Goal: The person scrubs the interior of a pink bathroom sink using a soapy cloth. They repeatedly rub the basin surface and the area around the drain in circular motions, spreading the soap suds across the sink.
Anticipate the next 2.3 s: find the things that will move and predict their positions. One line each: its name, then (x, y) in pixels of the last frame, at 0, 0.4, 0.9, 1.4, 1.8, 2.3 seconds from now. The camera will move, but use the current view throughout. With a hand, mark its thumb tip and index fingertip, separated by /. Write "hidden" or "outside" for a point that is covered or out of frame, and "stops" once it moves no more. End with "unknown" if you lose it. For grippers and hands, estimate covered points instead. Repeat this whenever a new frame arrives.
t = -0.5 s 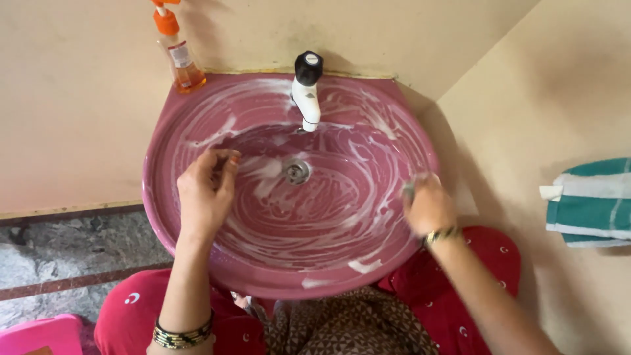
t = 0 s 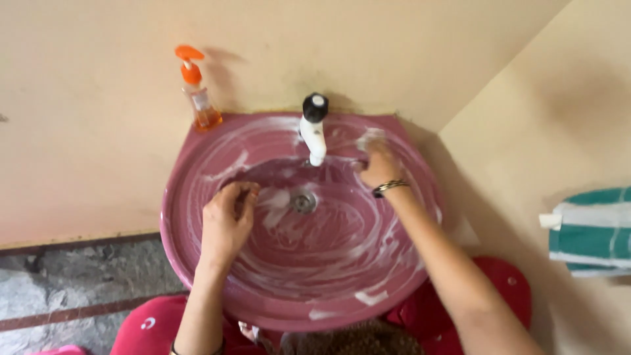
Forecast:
small soapy scrubbing cloth: (371, 142) (367, 151) (347, 162) (288, 135) (284, 138) (280, 140)
left hand: (253, 192)/(252, 185) (255, 195)/(253, 187) (257, 197)/(255, 190) (238, 192)/(237, 186) (211, 186)/(219, 181) (223, 188)/(226, 181)
right hand: (361, 164)/(368, 145) (351, 187)/(362, 143) (359, 178)/(345, 153) (263, 148)/(282, 132) (239, 205)/(224, 191) (282, 141)/(278, 130)

